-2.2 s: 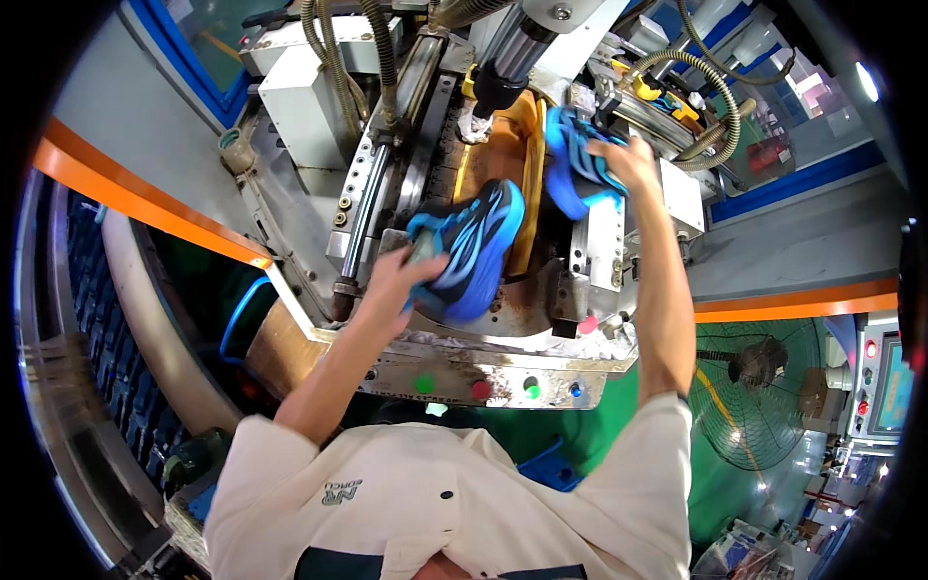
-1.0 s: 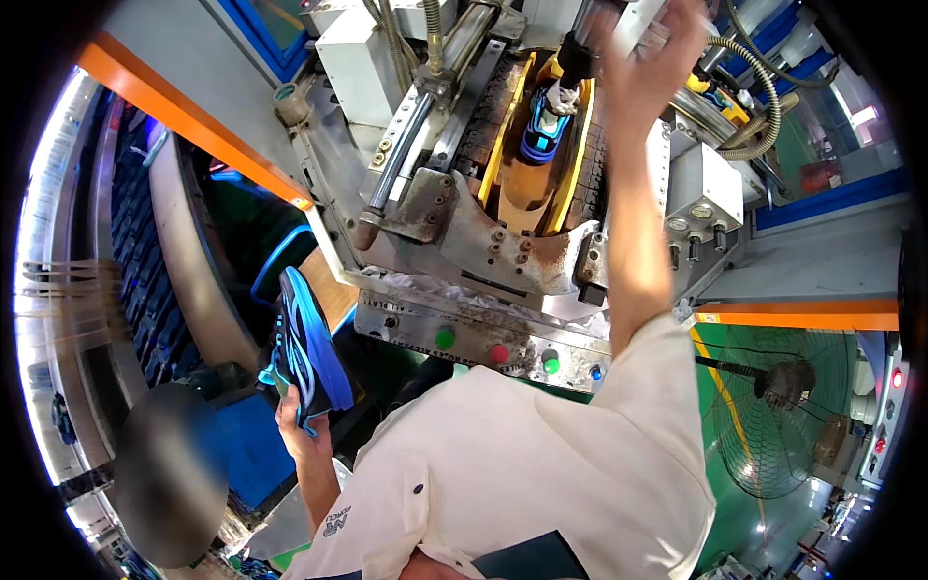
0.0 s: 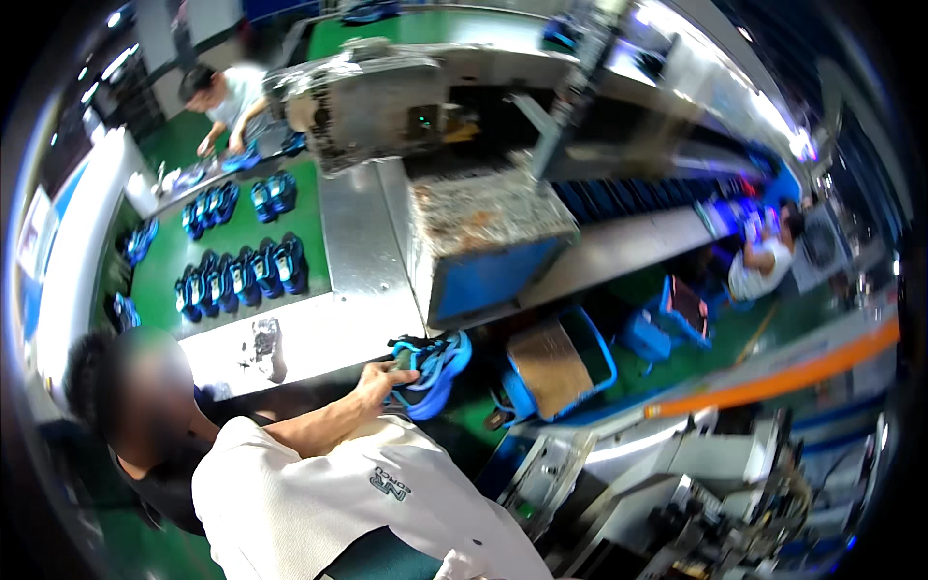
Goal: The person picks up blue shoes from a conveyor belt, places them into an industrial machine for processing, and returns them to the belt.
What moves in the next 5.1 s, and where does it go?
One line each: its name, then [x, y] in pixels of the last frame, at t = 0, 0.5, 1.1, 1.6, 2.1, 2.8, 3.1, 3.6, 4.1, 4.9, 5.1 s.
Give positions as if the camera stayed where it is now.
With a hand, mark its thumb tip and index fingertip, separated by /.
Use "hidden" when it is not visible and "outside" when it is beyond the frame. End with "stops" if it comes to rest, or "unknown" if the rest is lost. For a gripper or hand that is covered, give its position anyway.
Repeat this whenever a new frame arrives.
blue and black sneaker: [432, 371] [317, 242] [298, 181] stops
blue and black sneaker: hidden hidden [393, 6] outside [658, 386] outside outside [639, 579] [656, 575] hidden hidden
blue and black sneaker: hidden hidden hidden hidden [672, 561] outside outside [641, 472] [516, 422] [327, 259] [322, 211]
left hand: [418, 374]/[415, 369] [316, 254]/[311, 256] [322, 212]/[303, 204] [396, 246]/[426, 233] [616, 375]/[638, 371] outside/[651, 564] [637, 578]/[640, 568] [598, 443]/[597, 421] [468, 412]/[463, 398] [329, 269]/[325, 272] [325, 218]/[320, 224]
right hand: [724, 552]/[729, 553] [597, 59]/[583, 31] outside outside [642, 425]/[678, 416] outside outside outside [608, 531]/[623, 531] [573, 124]/[579, 117] [436, 0]/[464, 2]

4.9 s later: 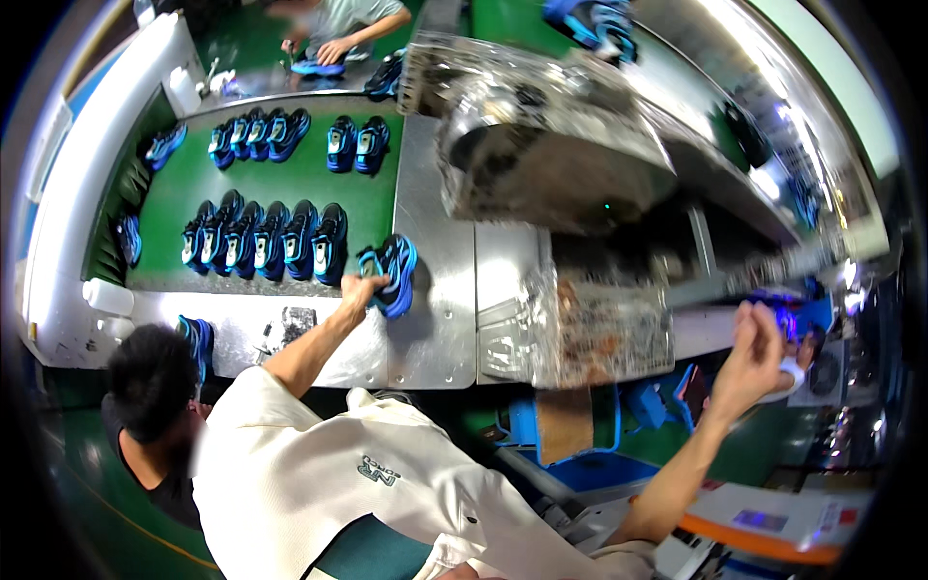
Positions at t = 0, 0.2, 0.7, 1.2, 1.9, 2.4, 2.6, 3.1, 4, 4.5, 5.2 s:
blue and black sneaker: [390, 274] [393, 196] [380, 145] stops
blue and black sneaker: [577, 17] [577, 17] [602, 26] [850, 202] outside outside outside outside outside outside hidden
blue and black sneaker: hidden hidden hidden hidden outside outside outside outside [538, 495] [439, 403] [336, 230]
left hand: [387, 279]/[379, 277] [392, 200]/[383, 203] [404, 232]/[398, 217] [573, 365]/[611, 280] outside outside outside outside [522, 497]/[520, 476] [415, 387]/[413, 382] [349, 267]/[323, 252]
right hand: [744, 319]/[751, 309] [675, 42]/[691, 55] [609, 4]/[612, 6] unknown

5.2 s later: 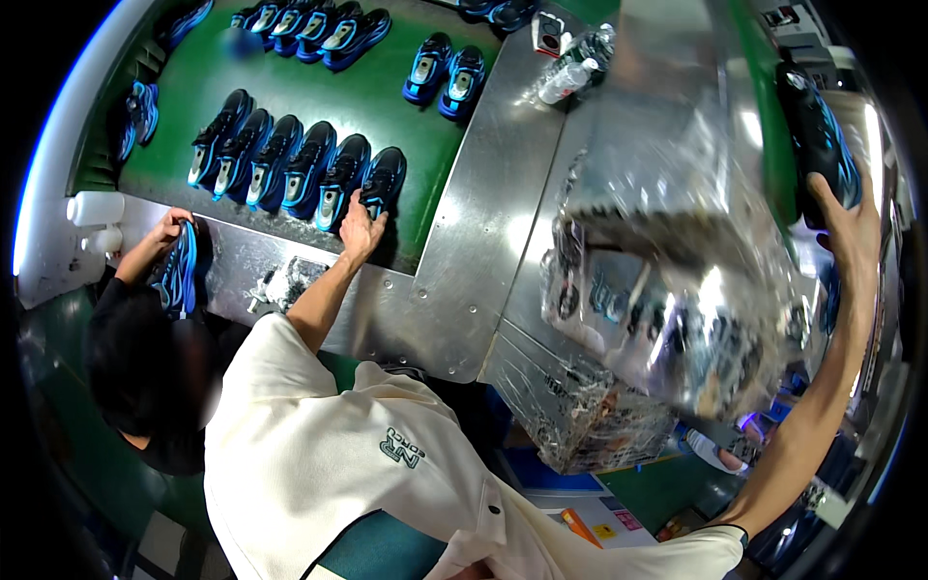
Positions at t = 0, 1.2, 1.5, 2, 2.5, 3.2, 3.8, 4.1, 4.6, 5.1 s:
blue and black sneaker: [381, 181] hidden hidden hidden hidden hidden [362, 186] stops
blue and black sneaker: [819, 142] outside outside outside outside outside outside hidden hidden hidden
blue and black sneaker: hidden hidden outside outside outside [543, 561] [445, 403] [404, 233] [405, 186] [400, 184]
blue and black sneaker: hidden hidden hidden hidden hidden hidden hidden [840, 208] [840, 208] [824, 191]
left hand: [383, 216]/[357, 189] [535, 578]/[549, 569] outside outside outside [529, 535]/[536, 514] [429, 373]/[428, 361] [404, 231]/[386, 216] [405, 226]/[381, 196] [395, 225]/[372, 195]
right hand: [823, 181]/[854, 164] outside outside outside outside outside [520, 534]/[530, 535] [686, 513]/[694, 510] [841, 262]/[855, 268] [816, 219]/[832, 233]

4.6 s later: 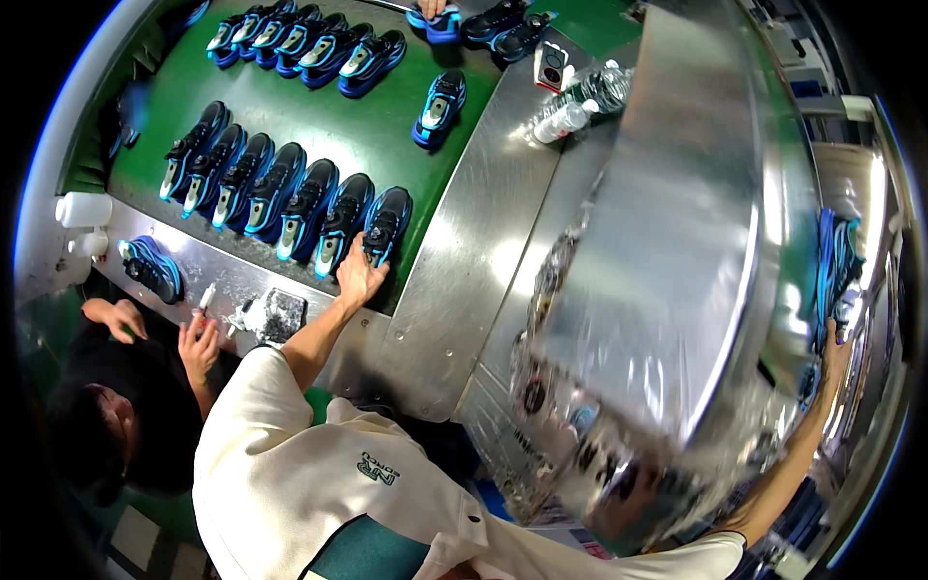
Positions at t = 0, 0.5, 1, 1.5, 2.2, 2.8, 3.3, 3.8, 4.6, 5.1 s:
blue and black sneaker: hidden hidden hidden hidden outside outside [505, 576] outside outside [412, 470]
blue and black sneaker: [386, 226] [378, 222] [366, 219] stops
blue and black sneaker: [837, 268] [820, 252] [825, 356] outside outside outside outside outside outside hidden
left hand: [384, 265]/[362, 232] [374, 261]/[353, 229] [430, 335]/[428, 309] [550, 576]/[540, 571] outside outside [499, 573]/[509, 548] [490, 575]/[492, 562] [469, 574]/[474, 552] [400, 454]/[398, 441]
right hand: [829, 320]/[843, 324] [808, 281]/[823, 291] [824, 345]/[843, 346] outside outside outside outside outside outside outside

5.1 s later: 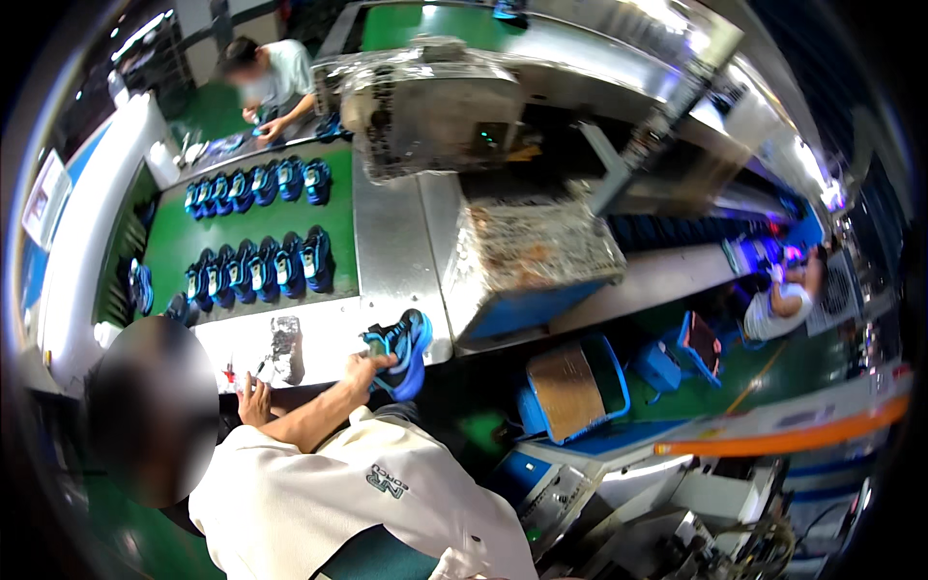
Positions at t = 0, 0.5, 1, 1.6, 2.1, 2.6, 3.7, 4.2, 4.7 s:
blue and black sneaker: [402, 352] [338, 212] [331, 175] stops
blue and black sneaker: hidden hidden hidden hidden outside outside [629, 458] [511, 429] [369, 309]
blue and black sneaker: [509, 10] [509, 10] outside [521, 37] [610, 438] outside outside outside hidden
left hand: [395, 360]/[392, 355] [344, 217]/[334, 222] [353, 215]/[335, 203] [413, 233]/[447, 246] [587, 428]/[603, 442] outside [606, 450]/[603, 424] [481, 430]/[479, 415] [362, 313]/[360, 313]
right hand: [734, 575]/[739, 579] [589, 44]/[605, 37] [478, 5]/outside [514, 48]/[533, 17] [625, 508]/[672, 488] outside outside [557, 511]/[566, 506] [632, 388]/[645, 380]

